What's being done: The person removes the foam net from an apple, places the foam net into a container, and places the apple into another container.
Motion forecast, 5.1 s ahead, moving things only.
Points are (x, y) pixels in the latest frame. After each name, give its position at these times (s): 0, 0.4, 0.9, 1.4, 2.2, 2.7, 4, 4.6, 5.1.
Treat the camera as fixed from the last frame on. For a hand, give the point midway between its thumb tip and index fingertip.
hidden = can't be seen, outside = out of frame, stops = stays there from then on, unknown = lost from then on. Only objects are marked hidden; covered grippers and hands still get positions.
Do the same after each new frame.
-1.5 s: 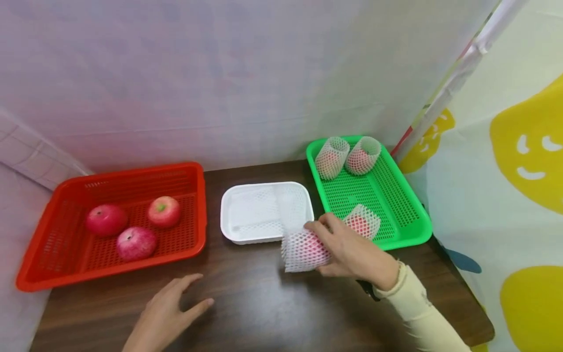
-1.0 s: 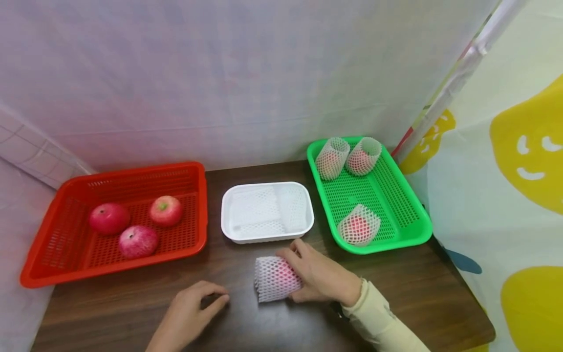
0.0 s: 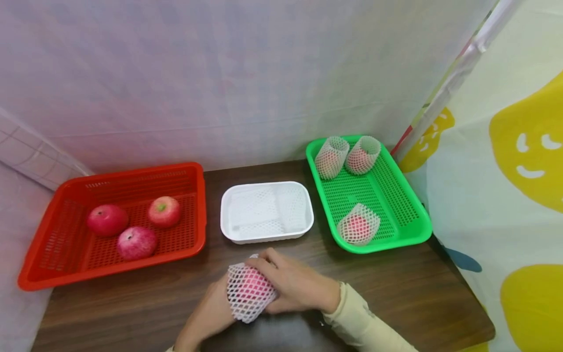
red apple: (252, 288) (238, 287) (227, 290) (226, 293) (225, 291) (204, 275) (179, 236) stops
white foam net: (248, 291) (246, 288) (261, 226) (254, 220) (260, 217) stops
left hand: (250, 281) (232, 286) (227, 287) (226, 291) (227, 289) (203, 270) (177, 233) (209, 281) (211, 281)
right hand: (253, 283) (264, 277) (280, 217) (265, 222) (287, 241) (286, 256) (288, 262) (289, 261) (326, 187)

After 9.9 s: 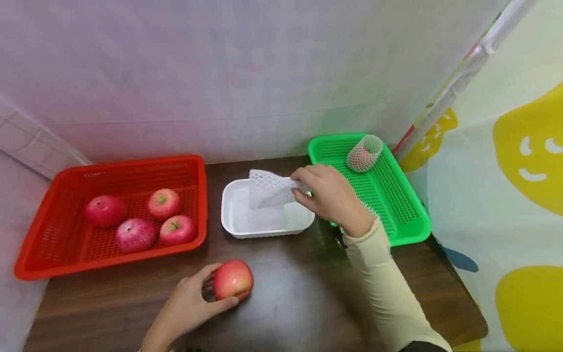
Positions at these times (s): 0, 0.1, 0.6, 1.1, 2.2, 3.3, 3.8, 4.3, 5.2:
red-yellow apple: (233, 281) (233, 281) (232, 285) (232, 285) (171, 216) (185, 190) stops
white foam net: (270, 188) (264, 181) (258, 201) (260, 193) stops
white foam net: (365, 154) (365, 154) (365, 154) (365, 154) (365, 154) (365, 154) (365, 154) (365, 154) (355, 161)
left hand: (231, 279) (231, 279) (231, 283) (230, 283) (172, 216) (185, 192) (188, 227) (219, 273) (224, 288)
right hand: (291, 187) (282, 179) (268, 210) (283, 202) (296, 247) (301, 252) (298, 252) (299, 252) (338, 155)

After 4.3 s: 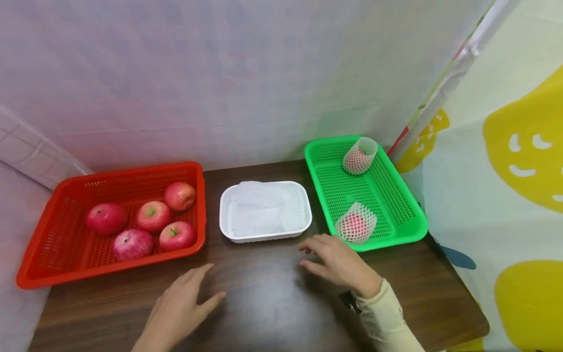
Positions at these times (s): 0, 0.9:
white foam net: (361, 155) (351, 162)
left hand: (218, 278) (224, 293)
right hand: (298, 254) (334, 157)

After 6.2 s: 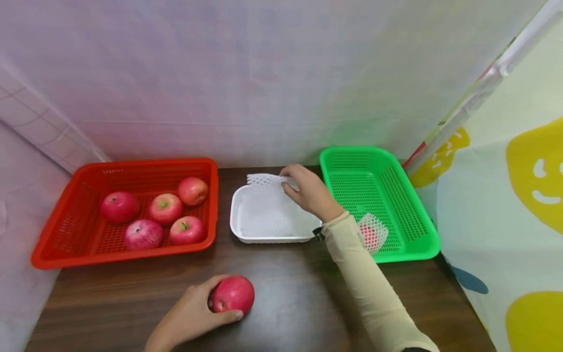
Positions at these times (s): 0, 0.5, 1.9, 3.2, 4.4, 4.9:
red apple: (233, 296) (235, 296) (236, 295) (195, 196) (192, 200) (192, 200)
white foam net: (269, 182) (269, 202) (281, 175) stops
left hand: (236, 294) (237, 294) (239, 292) (196, 201) (214, 279) (219, 277)
right hand: (279, 180) (276, 209) (303, 245) (308, 260) (299, 265) (328, 237)

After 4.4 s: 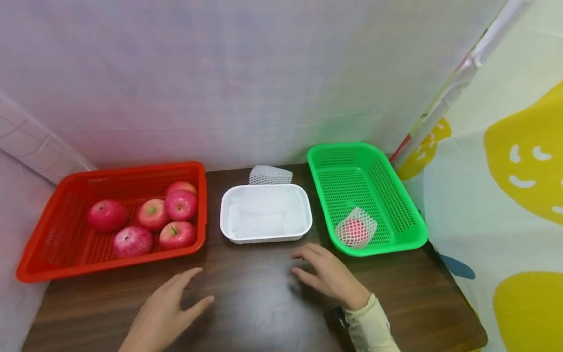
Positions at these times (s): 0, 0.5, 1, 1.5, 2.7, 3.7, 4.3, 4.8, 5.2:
red-yellow apple: (353, 232) (351, 232) (349, 232) (350, 230) (298, 272) (252, 286) (245, 289) (238, 291) (229, 293)
white foam net: (357, 228) (357, 228) (347, 231) (347, 230) (291, 272) (247, 287) (248, 289) (256, 282) (269, 234)
left hand: (207, 283) (212, 280) (213, 284) (212, 282) (223, 288) (248, 288) (240, 296) (241, 285) (232, 288)
right hand: (290, 264) (318, 234) (341, 229) (348, 229) (293, 268) (250, 285) (264, 282) (283, 267) (295, 221)

